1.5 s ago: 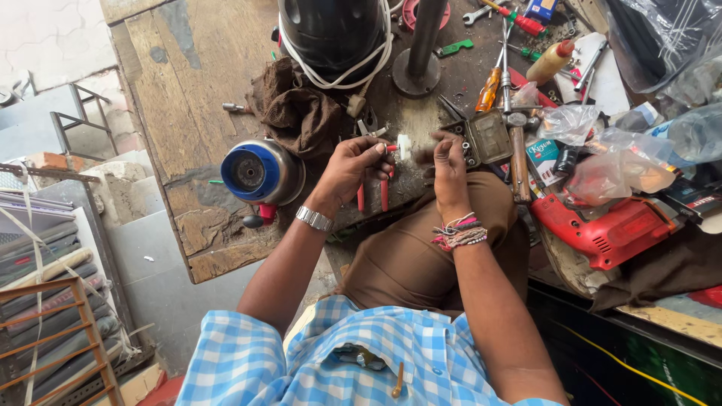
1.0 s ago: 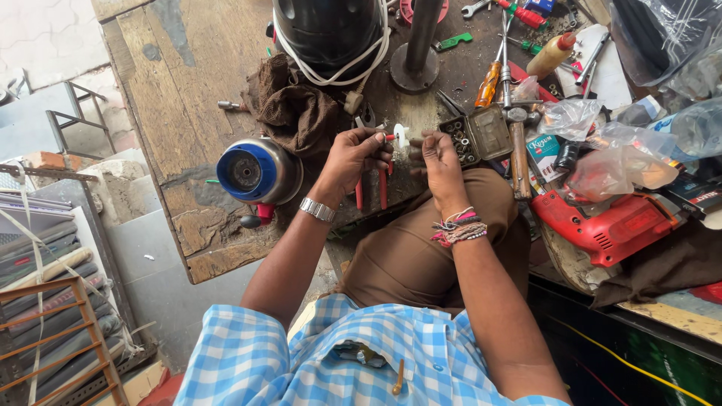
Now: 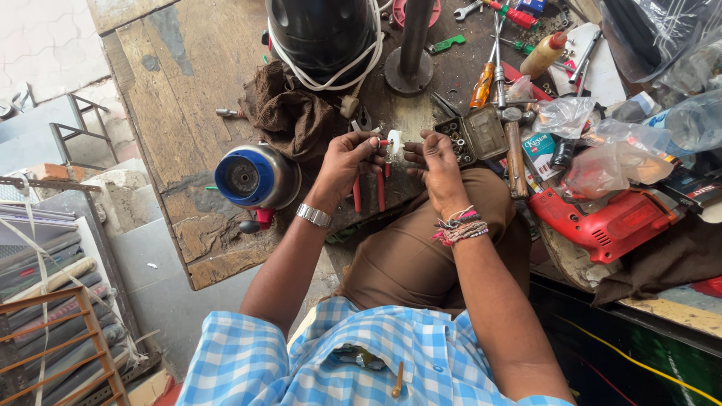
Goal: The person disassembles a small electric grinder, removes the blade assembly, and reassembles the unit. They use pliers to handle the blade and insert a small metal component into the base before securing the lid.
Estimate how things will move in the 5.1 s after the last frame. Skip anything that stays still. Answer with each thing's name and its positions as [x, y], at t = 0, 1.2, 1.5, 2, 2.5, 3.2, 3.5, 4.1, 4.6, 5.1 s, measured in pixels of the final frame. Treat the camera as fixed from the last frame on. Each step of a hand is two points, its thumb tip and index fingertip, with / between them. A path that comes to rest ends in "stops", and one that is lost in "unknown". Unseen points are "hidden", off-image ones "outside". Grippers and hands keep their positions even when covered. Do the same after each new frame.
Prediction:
metal blade assembly with shaft: [372, 141] [354, 144] [386, 140] [386, 142] [393, 137] [393, 136] [397, 135] [392, 136] stops
white plastic disc: [395, 144] [384, 128] stops
small red cap: [384, 142] [357, 138] [372, 139] [376, 139] hidden hidden hidden hidden hidden hidden
left hand: [373, 139]/[380, 138] [354, 140]/[359, 133] [369, 141]/[371, 133] [374, 143]/[373, 135] [388, 146]/[386, 137] [392, 144]/[389, 136] [395, 142]/[392, 140] [387, 139]/[387, 134] stops
right hand: [434, 137]/[422, 136] [391, 124]/[390, 117] [394, 139]/[390, 133] [398, 140]/[394, 136] [402, 140]/[398, 134] [403, 137]/[400, 132] [406, 131]/[400, 127] [406, 136]/[403, 130] [401, 137]/[397, 135] [405, 135]/[403, 129]

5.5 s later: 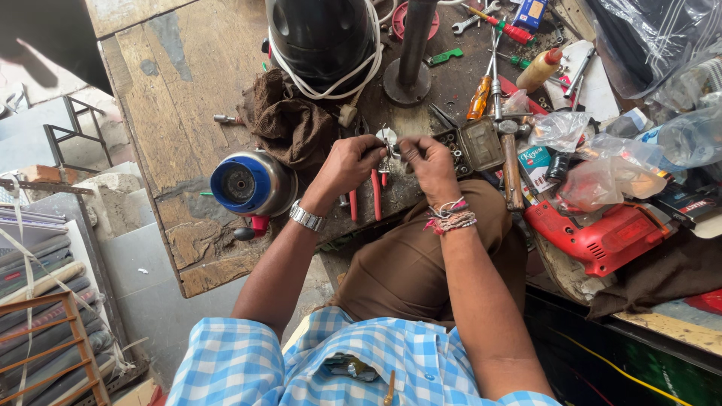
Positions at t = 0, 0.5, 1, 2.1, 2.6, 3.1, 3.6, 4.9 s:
metal blade assembly with shaft: [388, 147] [381, 133] [365, 130] [359, 109] [362, 115] [371, 119] [378, 117] [386, 134]
red-handled pliers: [365, 179] [365, 179] [370, 160] [392, 157] [385, 157] [390, 161] [396, 158] [415, 182]
small red cap: hidden hidden hidden [355, 111] [358, 119] [366, 118] [375, 118] hidden
left hand: [385, 151]/[382, 149] [377, 132]/[371, 143] [356, 126]/[359, 137] [346, 104]/[356, 126] [353, 108]/[356, 129] [373, 133]/[365, 115] [386, 132]/[378, 99] [374, 118]/[378, 133]
right hand: [402, 146]/[398, 139] [392, 161]/[397, 154] [383, 186]/[394, 162] [388, 205]/[381, 163] [384, 207]/[382, 188] [389, 205]/[382, 187] [395, 203]/[389, 181] [421, 227]/[414, 181]

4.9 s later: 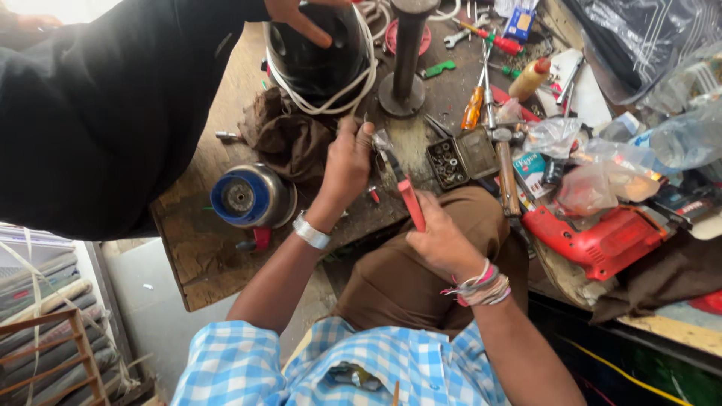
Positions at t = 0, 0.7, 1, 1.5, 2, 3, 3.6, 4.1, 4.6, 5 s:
metal blade assembly with shaft: [375, 138] [389, 144] [385, 124] [390, 141] [387, 138] [384, 125] [381, 161] [396, 161] [412, 160] [414, 160]
red-handled pliers: [403, 183] [413, 182] [409, 181] [406, 186] [406, 185] [395, 181] [357, 175] stops
small red cap: hidden hidden hidden hidden hidden hidden hidden hidden [348, 149] [377, 108]
left hand: [362, 123]/[367, 137] [386, 120]/[389, 137] [389, 125]/[380, 117] [385, 119]/[378, 127] [381, 119]/[382, 137] [373, 107]/[366, 118] [374, 154]/[380, 152] [385, 166]/[383, 161] [353, 153]/[355, 148] [300, 112]/[326, 116]
right hand: [413, 227]/[404, 182] [420, 222]/[412, 190] [405, 232]/[401, 196] [404, 234]/[403, 208] [405, 234]/[402, 196] [383, 230]/[381, 194] [386, 176]/[388, 158] [393, 172]/[396, 156] [411, 165]/[412, 153] [415, 165]/[419, 154]

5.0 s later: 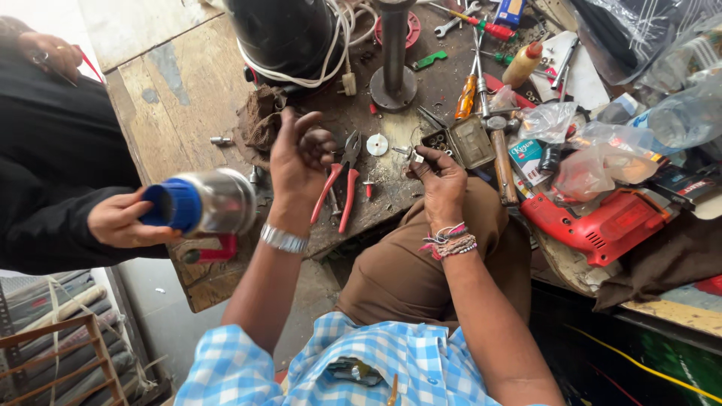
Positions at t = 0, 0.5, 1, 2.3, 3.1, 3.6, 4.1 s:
steel grinder jar with blue base and pink handle: [205, 204] [244, 202] [243, 181] [394, 204] stops
metal blade assembly with shaft: [413, 156] [414, 150] [429, 146] [412, 124] [386, 131] [343, 142] [369, 119]
left hand: [293, 112]/[320, 115] [244, 224]/[228, 172] [205, 162]/[183, 132] [390, 145]/[398, 122] [369, 124]/[378, 117] [338, 127]/[335, 121] [357, 123]/[357, 112]
right hand: [414, 161]/[418, 149] [415, 154]/[415, 146] [428, 153]/[426, 150] [421, 138]/[417, 125] [397, 138]/[391, 133] [374, 178]/[367, 160] [397, 119]/[395, 118]

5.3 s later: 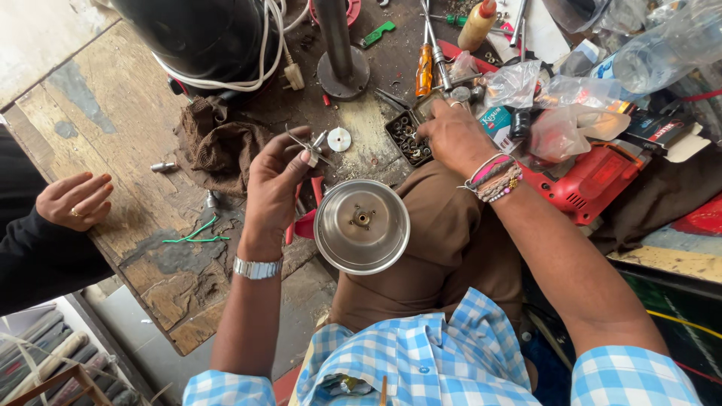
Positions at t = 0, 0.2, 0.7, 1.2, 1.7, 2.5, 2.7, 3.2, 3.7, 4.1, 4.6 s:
metal blade assembly with shaft: [311, 149] [310, 150] [311, 152] [312, 153] [311, 151] [308, 151] [308, 151] [310, 151] [318, 154] [328, 159] [333, 162]
small metal washer: hidden hidden hidden hidden hidden hidden hidden hidden hidden [345, 144] [344, 159]
left hand: [307, 150]/[307, 129] [306, 154]/[305, 137] [308, 156]/[305, 142] [310, 157]/[307, 145] [308, 154]/[305, 142] [304, 154]/[301, 142] [305, 154]/[302, 142] [305, 153]/[304, 140] [314, 158]/[314, 138] [323, 167]/[322, 144] [328, 173]/[329, 148]
right hand: [431, 130]/[420, 135] [428, 145]/[421, 155] [417, 142]/[419, 135] [419, 134]/[418, 137] [421, 150]/[412, 144] [411, 143]/[417, 134] [415, 126]/[422, 124] [413, 136]/[416, 133] [402, 133]/[407, 127] [352, 148]/[355, 144] [350, 165]/[348, 149]

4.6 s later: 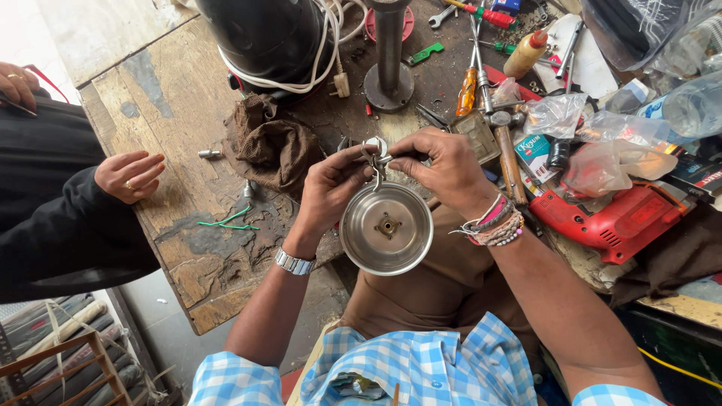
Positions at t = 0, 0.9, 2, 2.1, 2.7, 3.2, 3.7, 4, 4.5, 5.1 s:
steel grinder jar with blue base and pink handle: [386, 229] [384, 236] [385, 228] [384, 227] [386, 228] [349, 194] [390, 222] [395, 209] [408, 222] [547, 154]
metal blade assembly with shaft: [377, 161] [362, 172] hidden hidden hidden hidden hidden hidden hidden [363, 158]
left hand: [370, 171]/[375, 148] [364, 180]/[367, 161] [395, 228]/[386, 231] [394, 231]/[387, 232] [396, 234]/[391, 236] [363, 194]/[367, 185] [381, 192]/[412, 182] [376, 186]/[408, 172] [386, 209]/[396, 185] [367, 168]/[365, 154]
right hand: [394, 166]/[394, 150] [409, 224]/[416, 186] [415, 212]/[417, 191] [411, 212]/[414, 193] [408, 216]/[412, 197] [423, 236]/[436, 172] [390, 251]/[415, 176] [411, 220]/[454, 161] [469, 202]/[467, 164] [639, 163]/[614, 137]

